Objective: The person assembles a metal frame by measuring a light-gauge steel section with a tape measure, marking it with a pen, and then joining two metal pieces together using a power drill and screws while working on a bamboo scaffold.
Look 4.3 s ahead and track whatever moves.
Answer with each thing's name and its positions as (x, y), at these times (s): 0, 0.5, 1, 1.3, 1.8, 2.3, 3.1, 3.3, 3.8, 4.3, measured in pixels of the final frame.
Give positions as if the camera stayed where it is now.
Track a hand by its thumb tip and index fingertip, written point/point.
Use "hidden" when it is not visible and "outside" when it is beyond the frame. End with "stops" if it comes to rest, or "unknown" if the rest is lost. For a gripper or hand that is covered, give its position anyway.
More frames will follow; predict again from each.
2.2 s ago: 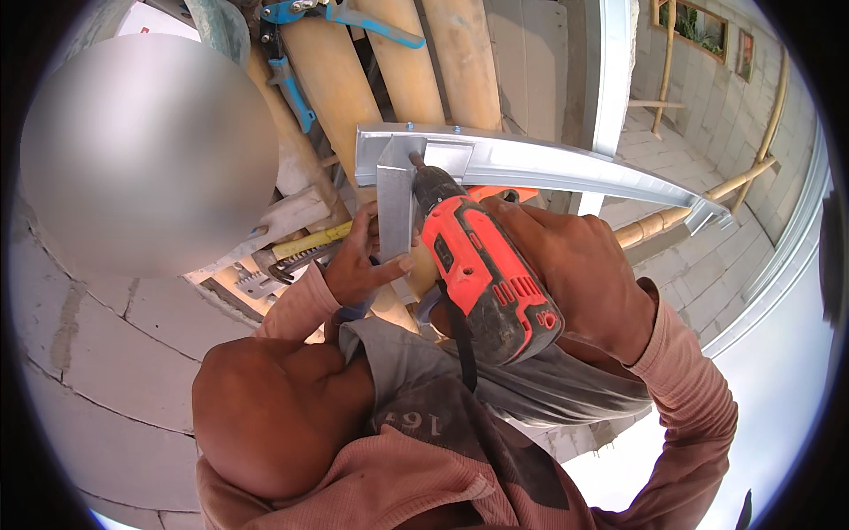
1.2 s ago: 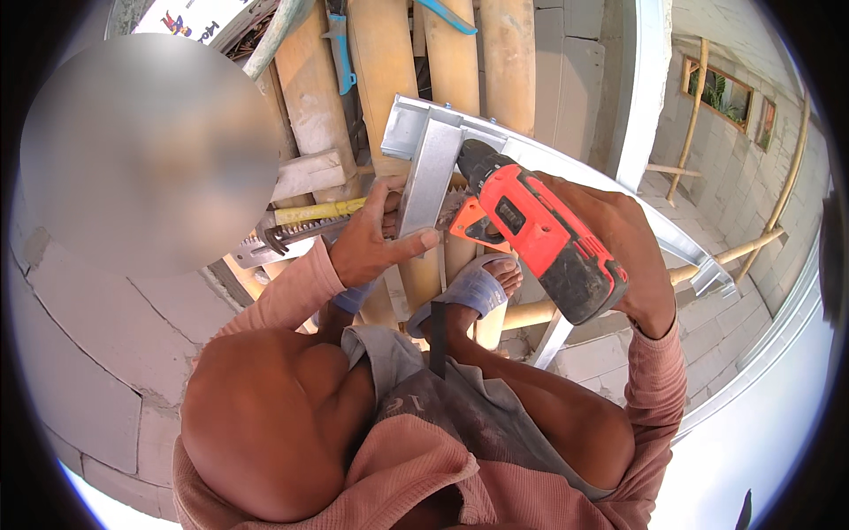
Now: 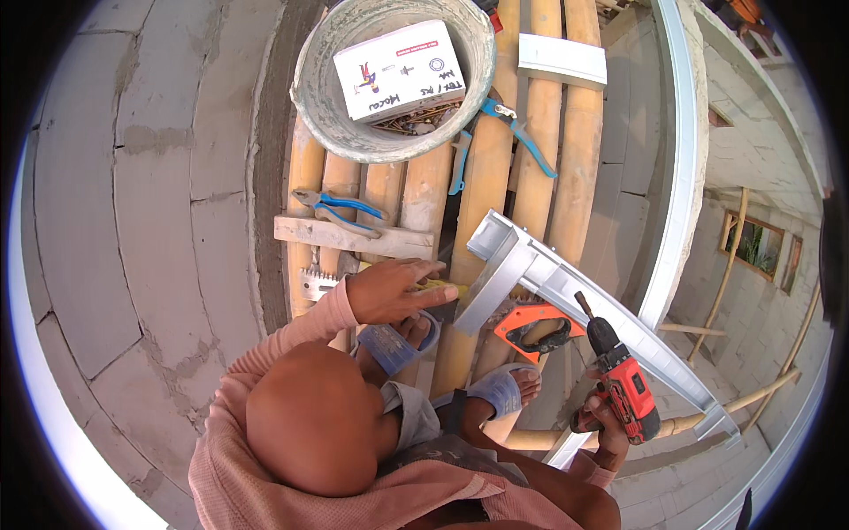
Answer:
red and black cordless drill: (624, 384) (630, 387) (629, 395) (629, 395) (624, 396) (649, 487) (593, 453) (570, 446) (578, 443) (544, 453)
white cardboard screw box: (398, 73) (398, 73) (399, 73) (412, 96) (353, 83) (304, 35) (400, 79) stops
small hex-head screw: hidden hidden hidden hidden hidden hidden (453, 268) (520, 324) (487, 344) hidden
left hand: (450, 291)/(439, 269) (384, 29)/(375, 20) (375, 12)/(370, 20) (402, 92)/(403, 108) (411, 80)/(414, 76) outside (440, 265)/(442, 244) (508, 318)/(509, 307) (480, 336)/(484, 337) (466, 334)/(471, 340)
right hand: (588, 401)/(596, 373) (597, 397)/(606, 366) (594, 406)/(610, 379) (596, 404)/(609, 377) (593, 406)/(608, 382) (645, 479)/(666, 452) (556, 465)/(582, 430) (531, 461)/(550, 424) (539, 462)/(545, 427) (522, 439)/(535, 407)

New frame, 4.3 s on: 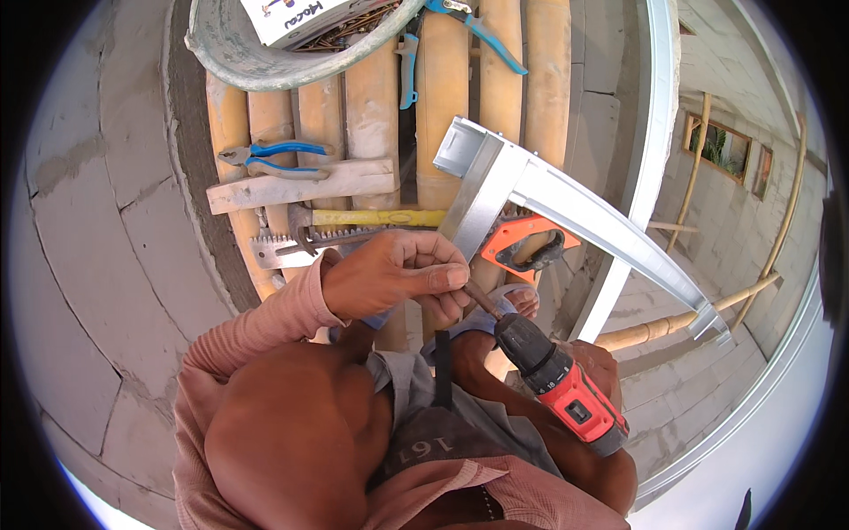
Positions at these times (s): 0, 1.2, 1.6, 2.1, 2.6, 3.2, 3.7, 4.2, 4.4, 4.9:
red and black cordless drill: (568, 391) (564, 316) (555, 305) (554, 297) (552, 286) (569, 283) (576, 291) (591, 299) (584, 311) (603, 374)
left hand: (460, 274)/(464, 277) (466, 237)/(451, 196) (463, 236)/(452, 204) (471, 232)/(456, 204) (476, 234)/(459, 196) (487, 250)/(461, 195) (479, 248)/(458, 194) (434, 216)/(427, 179) (407, 196)/(401, 174) (492, 280)/(505, 256)
right hand: (540, 377)/(550, 341) (547, 334)/(563, 282) (543, 323)/(553, 265) (543, 318)/(556, 256) (538, 308)/(552, 244) (553, 299)/(563, 263) (551, 311)/(559, 285) (557, 327)/(569, 289) (554, 331)/(568, 288) (567, 383)/(573, 368)

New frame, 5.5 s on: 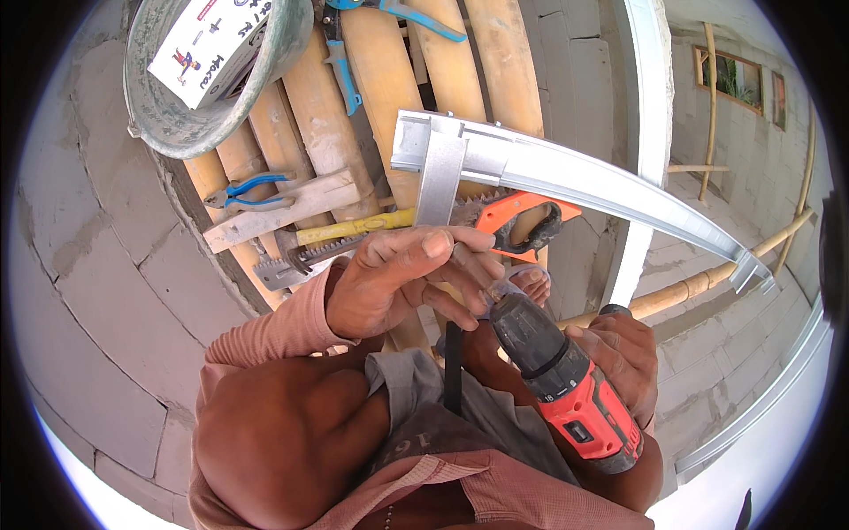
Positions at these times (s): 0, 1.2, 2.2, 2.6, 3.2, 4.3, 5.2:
red and black cordless drill: (573, 395) (532, 291) (509, 283) (508, 281) (501, 277) (488, 277) (501, 273)
long steel channel with brackets: (639, 199) (639, 199) (643, 181) (646, 178) stops
left hand: (432, 229)/(486, 241) (441, 236)/(431, 194) (433, 236)/(441, 196) (430, 239)/(441, 198) (429, 242)/(439, 203) (428, 241)/(439, 206) (432, 236)/(443, 195)
right hand: (560, 362)/(571, 321) (531, 309)/(543, 240) (531, 307)/(538, 229) (526, 300)/(535, 228) (521, 290)/(532, 217) (525, 299)/(525, 217) (532, 298)/(534, 224)

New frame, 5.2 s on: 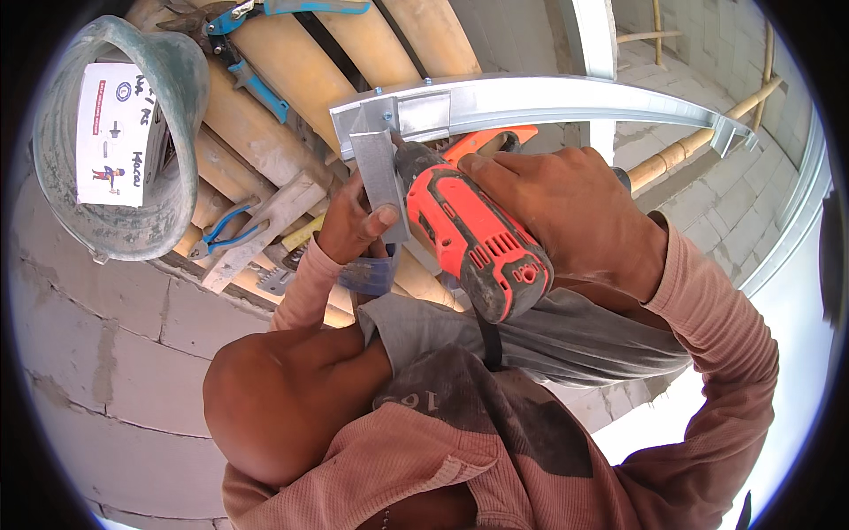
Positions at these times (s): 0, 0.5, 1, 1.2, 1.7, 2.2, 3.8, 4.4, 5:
red and black cordless drill: (471, 232) (502, 202) (706, 163) (509, 131) (119, 148) (115, 158) stops
long steel channel with brackets: (593, 99) (640, 144) (624, 147) (624, 147) (624, 147) (710, 209) (688, 160) (680, 187) (646, 130)
left hand: (398, 215)/(393, 159) (405, 198)/(393, 155) (419, 186)/(395, 149) (397, 184)/(369, 149) (383, 172)/(376, 146) (357, 189)/(329, 150) (380, 192)/(315, 82) (440, 286)/(457, 98) (456, 149)/(516, 32)
right hand: (505, 244)/(487, 180) (524, 208)/(494, 164) (652, 199)/(658, 126) (563, 200)/(532, 51) (139, 157)/(114, 159) (672, 39)/outside (669, 123)/(660, 90) (661, 134)/(645, 98) (658, 125)/(632, 82)

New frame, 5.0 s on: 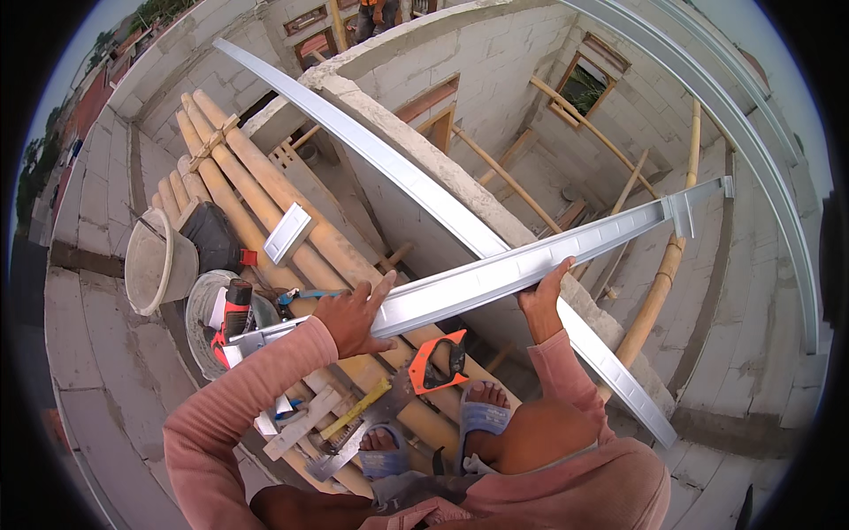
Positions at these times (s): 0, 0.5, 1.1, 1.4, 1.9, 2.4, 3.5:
long steel channel with brackets: (511, 272) (549, 245) (547, 256) (573, 231) hidden hidden hidden
left hand: (388, 349)/(387, 276) (329, 328)/(333, 264) (272, 376)/(274, 313) (216, 458)/(197, 391) unknown
right hand: (574, 256)/(546, 246) (623, 277)/(598, 278) (607, 247)/(582, 235) (603, 258)/(576, 252) (587, 315)/(530, 311) (421, 471)/(388, 448) outside

